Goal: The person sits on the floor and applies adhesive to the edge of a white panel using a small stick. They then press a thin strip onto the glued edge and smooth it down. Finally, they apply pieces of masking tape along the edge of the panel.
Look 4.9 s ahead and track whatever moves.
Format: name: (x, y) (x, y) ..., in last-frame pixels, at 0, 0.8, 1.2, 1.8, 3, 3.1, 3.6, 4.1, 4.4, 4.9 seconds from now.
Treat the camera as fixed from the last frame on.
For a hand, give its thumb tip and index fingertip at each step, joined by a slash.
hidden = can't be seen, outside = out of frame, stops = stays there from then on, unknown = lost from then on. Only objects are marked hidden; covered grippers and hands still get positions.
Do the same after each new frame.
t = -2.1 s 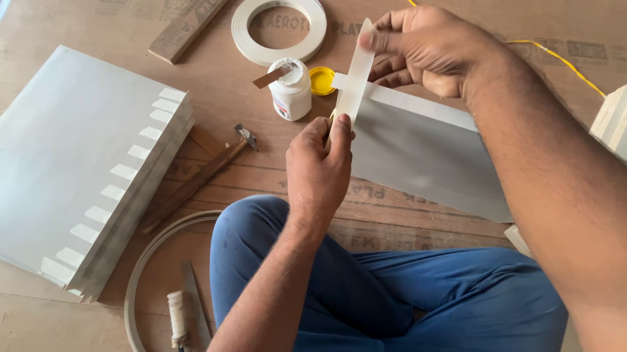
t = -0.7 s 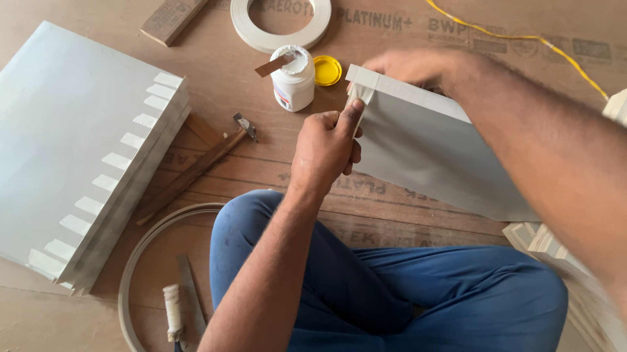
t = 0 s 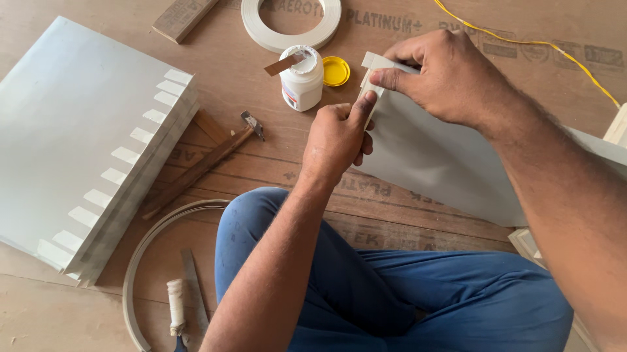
white laminated panel: (468, 161) (493, 156) (547, 167) (549, 177) (549, 177) (549, 177) (549, 177) (549, 177) (520, 169) (535, 169)
masking tape roll: (369, 106) (341, 140) (332, 89) (324, 88) (398, 132) (403, 130) (401, 134) (404, 119) (404, 127) (402, 121)
left hand: (373, 92)/(371, 132) (345, 121)/(340, 138) (349, 92)/(343, 79) (342, 90)/(340, 86) (413, 166)/(416, 159) (425, 162)/(420, 157) (419, 131)/(414, 154) (415, 112)/(418, 133) (411, 109)/(407, 145) (406, 102)/(403, 140)
right hand: (376, 79)/(387, 78) (370, 105)/(394, 73) (370, 107)/(414, 7) outside (434, 142)/(421, 95) (433, 139)/(424, 94) (461, 44)/(458, 50) (432, 41)/(444, 38) (412, 83)/(405, 86) (422, 93)/(424, 80)

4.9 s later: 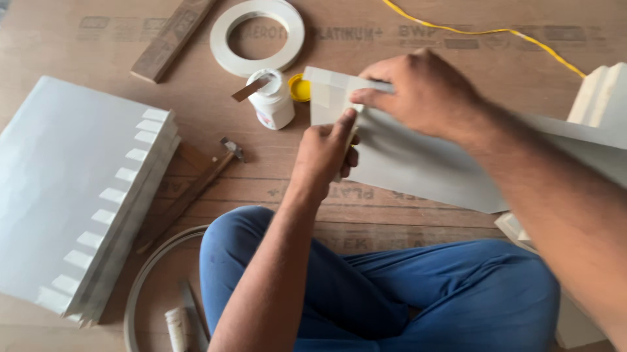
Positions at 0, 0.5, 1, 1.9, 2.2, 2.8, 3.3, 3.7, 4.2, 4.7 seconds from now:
white laminated panel: (451, 156) (460, 161) stops
masking tape roll: (352, 127) (350, 140) (360, 180) (377, 143) (378, 142) (377, 144) (376, 147) (362, 132) (374, 142) (383, 142)
left hand: (350, 111)/(357, 144) (345, 116)/(358, 145) (364, 158)/(365, 183) (386, 139)/(389, 162) (385, 137)/(391, 160) (383, 138)/(389, 159) (385, 140)/(388, 161) (394, 152)/(382, 156) (397, 144)/(390, 162) (385, 138)/(397, 151)
right hand: (358, 101)/(363, 88) (344, 114)/(372, 81) (348, 122)/(374, 92) (400, 71)/(407, 81) (400, 75)/(405, 77) (396, 80)/(407, 79) (397, 79)/(410, 79) (436, 77)/(447, 67) (424, 70)/(432, 65) (404, 62)/(415, 64)

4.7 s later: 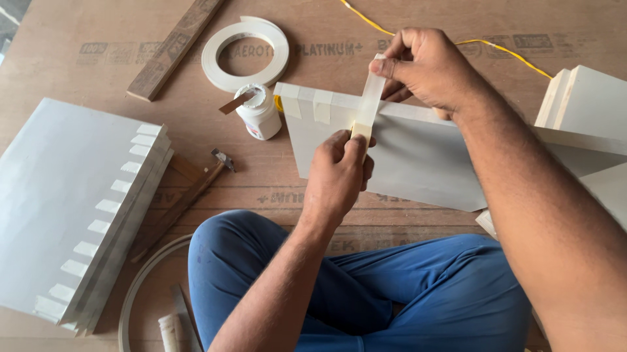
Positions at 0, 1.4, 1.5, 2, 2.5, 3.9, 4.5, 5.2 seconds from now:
white laminated panel: (431, 156) (425, 158) (424, 161) (413, 155) (390, 142) (380, 143) (384, 151) (392, 151)
masking tape roll: (360, 139) (358, 140) (354, 152) (368, 199) (342, 180) (327, 134) (339, 143) (338, 144)
left hand: (359, 134)/(373, 147) (353, 127)/(365, 155) (347, 128)/(365, 152) (365, 179)/(378, 202) (338, 160)/(356, 179) (329, 128)/(342, 149) (331, 130)/(342, 162) (329, 128)/(346, 153)
right hand: (373, 64)/(385, 65) (348, 116)/(370, 104) (348, 122)/(374, 106) (331, 119)/(363, 100) (339, 108)/(352, 98) (347, 63)/(350, 62) (343, 107)/(343, 108) (333, 122)/(358, 91)

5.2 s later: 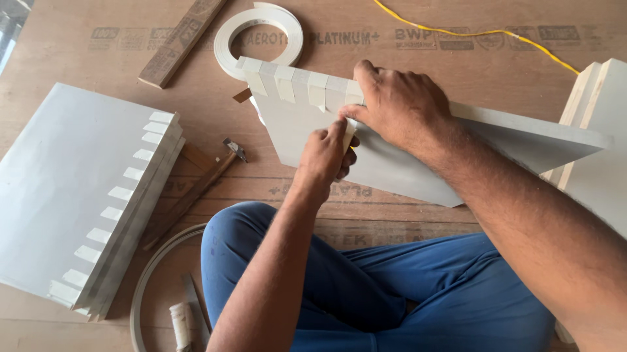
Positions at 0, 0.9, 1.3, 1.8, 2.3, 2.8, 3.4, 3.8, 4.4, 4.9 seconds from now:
white laminated panel: (404, 145) (406, 138) (406, 138) (407, 140) (406, 141) (405, 140) (395, 129) stops
masking tape roll: (348, 137) (369, 147) (369, 136) (382, 144) (379, 142) (375, 152) (386, 163) (423, 167) (437, 187) (407, 161)
left hand: (339, 121)/(356, 147) (381, 145)/(385, 164) (369, 130)/(387, 147) (377, 125)/(391, 153) (376, 124)/(389, 154) (369, 126)/(389, 151) (403, 177)/(414, 162) (436, 178)/(432, 190) (456, 210)/(439, 209) (429, 179)/(414, 184)
right hand: (343, 115)/(370, 83) (389, 75)/(396, 80) (385, 66)/(389, 64) (385, 108)/(377, 110) (384, 112)/(393, 102) (374, 122)/(403, 97) (394, 139)/(397, 91) (438, 80)/(429, 81) (441, 103)/(436, 111) (427, 142)/(423, 133)

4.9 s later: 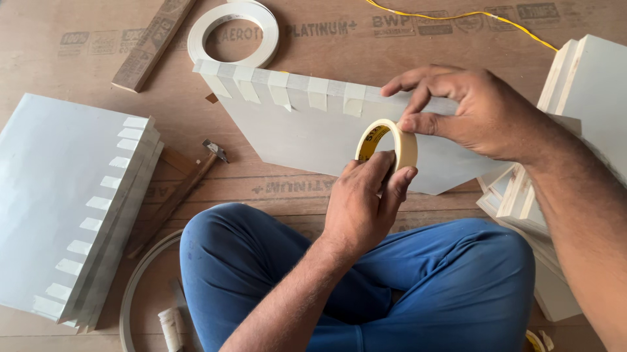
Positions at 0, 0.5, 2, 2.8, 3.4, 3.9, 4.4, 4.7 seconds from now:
white laminated panel: (370, 122) (370, 122) (370, 129) (370, 133) (351, 133) (349, 132) (349, 132) (352, 148)
masking tape roll: (387, 152) (399, 152) (386, 146) (389, 185) (376, 177) (393, 157) (386, 150) (392, 169)
left hand: (410, 170)/(396, 174) (407, 157)/(404, 161) (385, 128)/(395, 158) (386, 165)/(395, 194) (386, 192)/(390, 186) (407, 171)/(401, 179) (388, 144)/(400, 169) (394, 151)/(398, 186)
right hand: (406, 131)/(403, 121) (405, 102)/(411, 102) (382, 120)/(408, 118) (379, 127)/(417, 109) (361, 124)/(383, 105) (416, 110)/(414, 107) (400, 87)/(400, 87) (396, 136)/(385, 134)

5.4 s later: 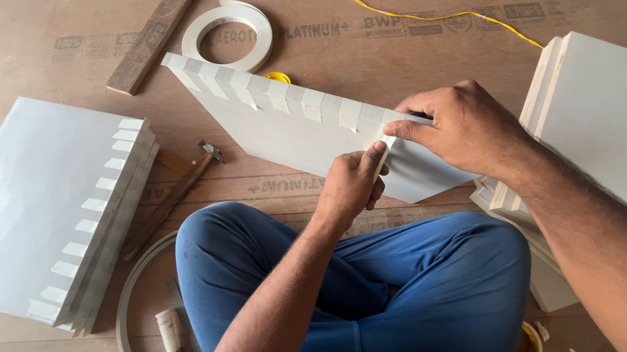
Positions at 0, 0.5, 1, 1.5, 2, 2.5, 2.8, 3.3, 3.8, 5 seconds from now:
white laminated panel: (343, 137) (340, 134) (344, 131) (344, 131) (338, 131) (338, 129) (342, 129) (335, 130) (335, 124) (331, 127)
masking tape roll: (380, 160) (380, 164) (406, 164) (406, 152) (404, 161) (403, 156) (403, 163) (417, 205) (422, 188) (431, 163)
left hand: (380, 143)/(386, 175) (381, 169)/(385, 184) (423, 188)/(427, 187) (412, 151)/(420, 175) (405, 143)/(410, 176) (405, 139)/(410, 172) (401, 142)/(412, 171) (429, 205)/(422, 227) (444, 210)/(445, 202) (446, 162)/(448, 189)
right hand: (391, 132)/(403, 122) (376, 137)/(407, 105) (426, 157)/(424, 134) (435, 74)/(437, 76) (409, 111)/(403, 123) (416, 131)/(431, 112) (404, 138)/(436, 110) (438, 155)/(462, 129) (482, 143)/(490, 124) (474, 92)/(468, 94)

